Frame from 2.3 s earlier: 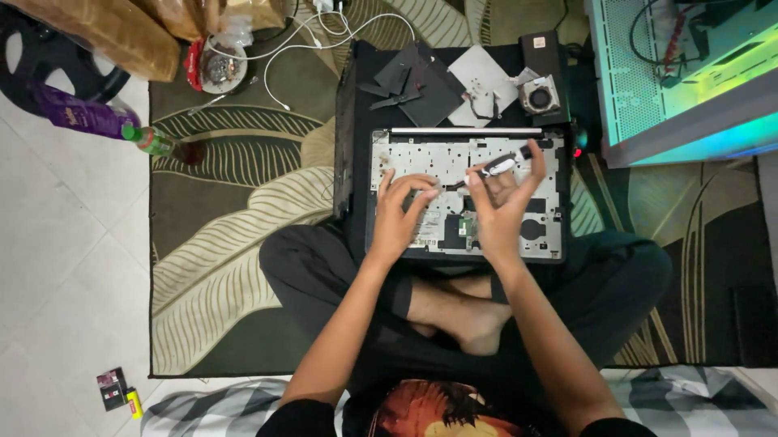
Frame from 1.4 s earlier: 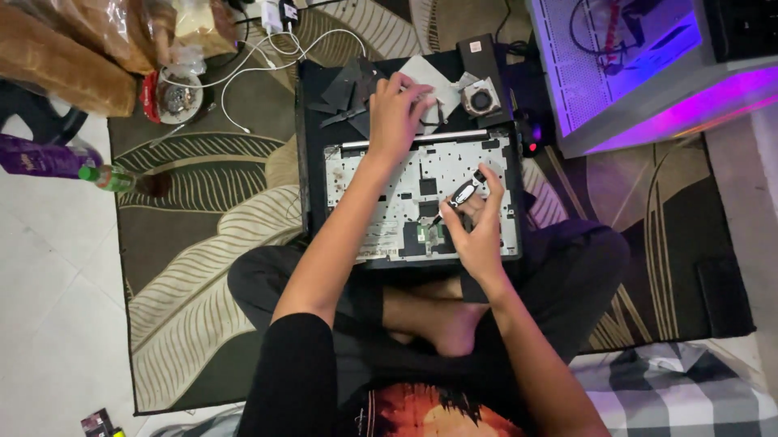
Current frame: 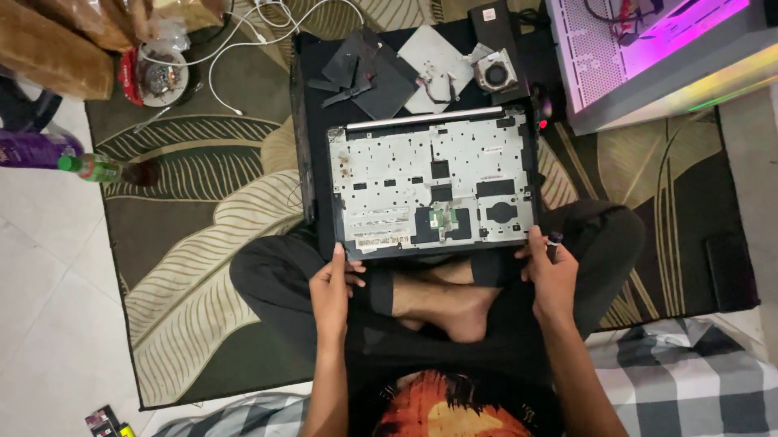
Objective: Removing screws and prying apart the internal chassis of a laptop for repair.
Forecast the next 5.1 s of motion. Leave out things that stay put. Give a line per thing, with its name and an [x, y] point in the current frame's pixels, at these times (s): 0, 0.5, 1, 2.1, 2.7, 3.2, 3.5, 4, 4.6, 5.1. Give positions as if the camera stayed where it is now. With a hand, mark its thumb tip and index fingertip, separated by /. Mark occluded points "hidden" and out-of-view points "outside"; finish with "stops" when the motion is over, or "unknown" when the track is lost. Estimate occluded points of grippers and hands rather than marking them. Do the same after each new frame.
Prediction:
black and white screwdriver: [552, 246] [553, 245] [553, 256] [457, 230] [439, 276] [438, 281] [445, 277] [455, 257] [511, 279] [601, 234]
perforated silver metal keyboard backplate: [433, 186] [434, 189] [431, 213] [428, 215] [428, 215] [430, 217] [430, 218] [434, 205] [424, 210] [448, 192]
black Acer laptop chassis: [433, 186] [434, 188] [431, 203] [427, 205] [426, 208] [426, 209] [427, 211] [425, 222] stops
left hand: [339, 248]/[361, 264] [340, 252]/[360, 263] [337, 277]/[349, 267] [354, 277]/[359, 264] [351, 280]/[359, 268] [351, 280]/[359, 265] [350, 282]/[359, 274] [345, 304]/[357, 324] [345, 246]/[358, 240] [351, 227]/[362, 216]
right hand: [535, 229]/[529, 248] [534, 237]/[529, 249] [534, 253]/[531, 246] [443, 243]/[446, 229] [428, 288]/[426, 259] [444, 281]/[431, 270] [439, 283]/[435, 269] [454, 238]/[437, 236] [488, 265]/[489, 259] [618, 225]/[574, 207]

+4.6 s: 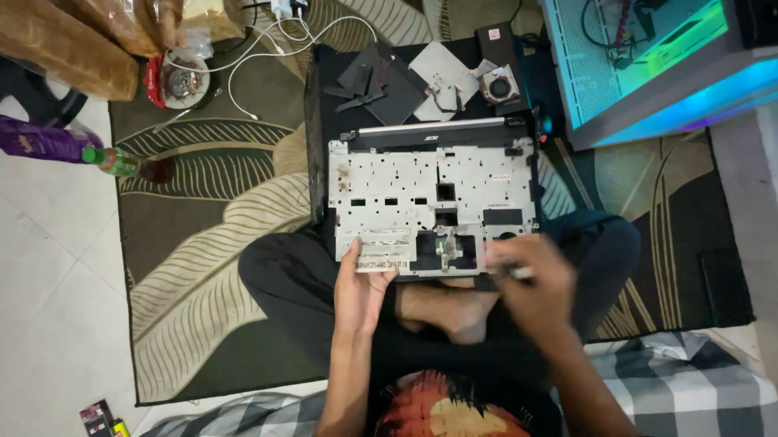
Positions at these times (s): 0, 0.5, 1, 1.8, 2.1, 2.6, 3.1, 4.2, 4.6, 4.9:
black and white screwdriver: [515, 272] [602, 231] [609, 221] [620, 203] [638, 191] [578, 203] [658, 199] [635, 234] [668, 204] [649, 205]
perforated silver metal keyboard backplate: [434, 205] [458, 187] [470, 217] [474, 185] [494, 187] [520, 196] [482, 169] [476, 169] [481, 172] [465, 176]
left hand: [357, 236]/[369, 232] [364, 217]/[375, 207] [353, 214]/[360, 206] [368, 174]/[347, 131] [356, 160]/[385, 147] [554, 264]/[465, 140] [366, 168]/[361, 137] [370, 167]/[383, 154] [315, 202]/[363, 163] [363, 187]/[355, 181]
right hand: [494, 259]/[495, 251] [618, 222]/[576, 207] [584, 225]/[590, 203] [584, 200]/[573, 189] [614, 192]/[606, 205] [549, 201]/[535, 196] [641, 186]/[621, 153] [576, 179]/[598, 172] [622, 161]/[632, 171] [603, 167]/[608, 169]

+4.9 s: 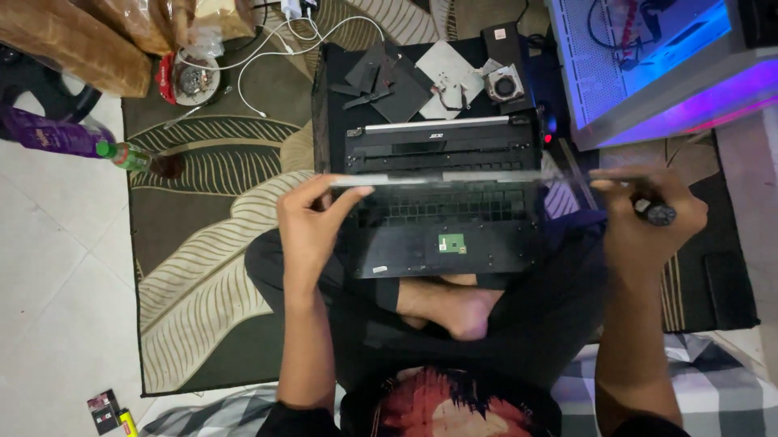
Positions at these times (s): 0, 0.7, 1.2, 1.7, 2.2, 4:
black and white screwdriver: [648, 209] [635, 211] [598, 237] [561, 250] [535, 251] [566, 131]
perforated silver metal keyboard backplate: [468, 178] [224, 165] [231, 166] [287, 115] [326, 99] [330, 112]
left hand: [368, 189]/[360, 183] [150, 240]/[122, 229] [203, 167]/[202, 173] [277, 94]/[271, 89] [346, 95]/[323, 79] unknown
right hand: [604, 171]/[608, 173] [609, 192]/[597, 190] [574, 220]/[563, 219] [538, 238]/[530, 236] [526, 250]/[524, 231] [542, 142]/[589, 121]

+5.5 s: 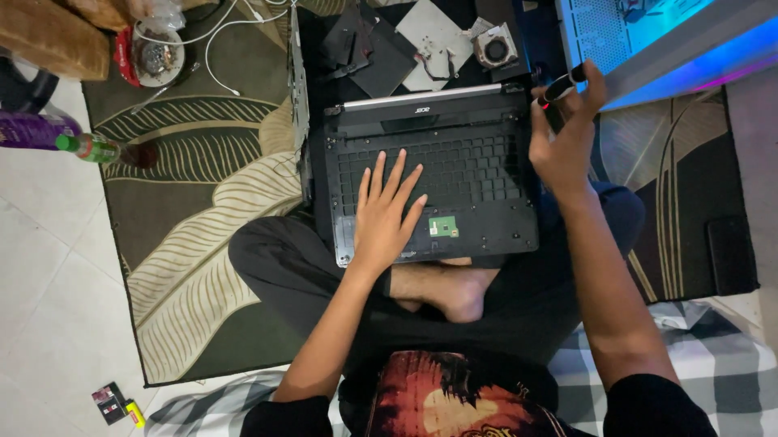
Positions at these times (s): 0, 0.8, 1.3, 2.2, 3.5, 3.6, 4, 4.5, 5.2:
black and white screwdriver: [560, 86] [547, 100] [555, 94] [559, 97] [541, 93] [545, 96] [467, 106] [462, 105] [449, 120]
right hand: [534, 106]/[587, 69] [518, 114]/[574, 81] [527, 109]/[584, 76] [530, 109]/[587, 82] [519, 112]/[565, 70] [514, 111]/[569, 73] [451, 117]/[492, 75] [445, 120]/[485, 77] [440, 130]/[464, 92]

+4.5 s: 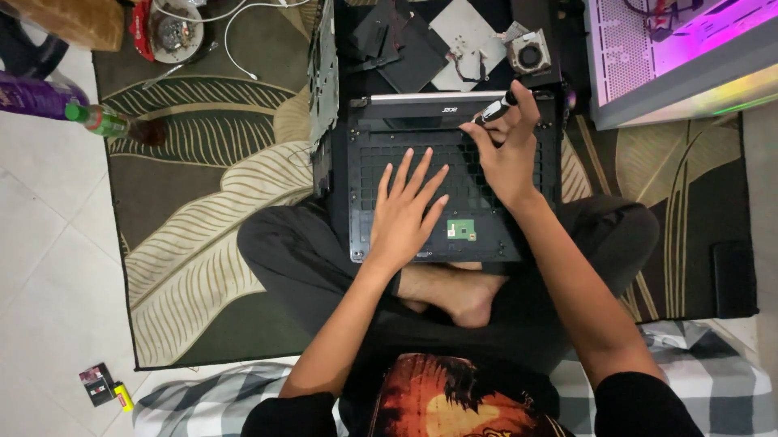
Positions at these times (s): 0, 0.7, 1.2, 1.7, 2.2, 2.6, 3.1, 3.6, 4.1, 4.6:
black and white screwdriver: [492, 110] [479, 124] [479, 121] [479, 120] [412, 105] [398, 115] [393, 116] [367, 106] [362, 112] [362, 114]
left hand: [447, 198]/[448, 168] [447, 197]/[448, 168] [448, 198]/[449, 169] [460, 209]/[446, 164] [456, 208]/[443, 163] stops
right hand: [472, 124]/[521, 84] [467, 133]/[498, 97] [465, 133]/[495, 97] [465, 136]/[497, 97] [398, 124]/[422, 80] [389, 133]/[404, 87] [390, 135]/[398, 89] [363, 126]/[375, 81] [357, 132]/[367, 88] [356, 133]/[365, 91]

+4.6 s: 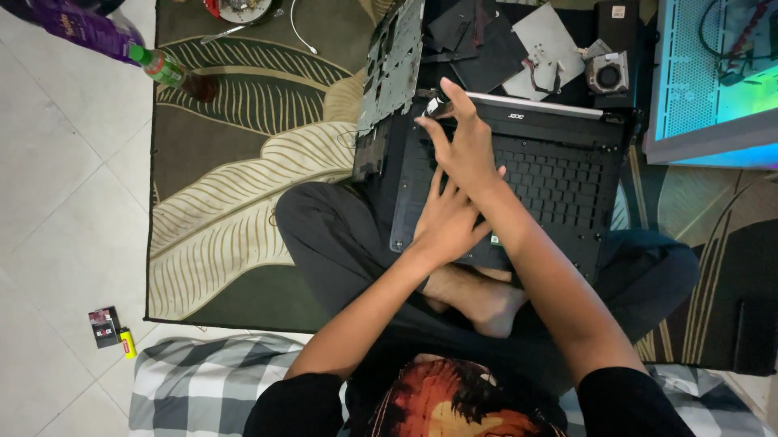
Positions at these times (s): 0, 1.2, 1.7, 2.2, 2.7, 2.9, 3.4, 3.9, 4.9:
black and white screwdriver: [435, 106] [435, 105] [430, 108] [428, 110] [448, 158] [431, 159] [420, 170] [414, 166] [394, 247]
left hand: [503, 214]/[504, 168] [502, 215]/[503, 169] [502, 214]/[503, 168] [503, 214]/[504, 168] [405, 209]/[405, 198] [402, 238]/[394, 225] [412, 236]/[417, 223] [414, 237]/[422, 241] [408, 249]/[412, 256]
right hand: [423, 124]/[447, 83] [424, 123]/[450, 81] [420, 126]/[444, 83] [423, 129]/[443, 88] [428, 174]/[477, 130] [418, 178]/[454, 134] [409, 181]/[436, 143] [407, 183]/[425, 142] [398, 251]/[393, 237]

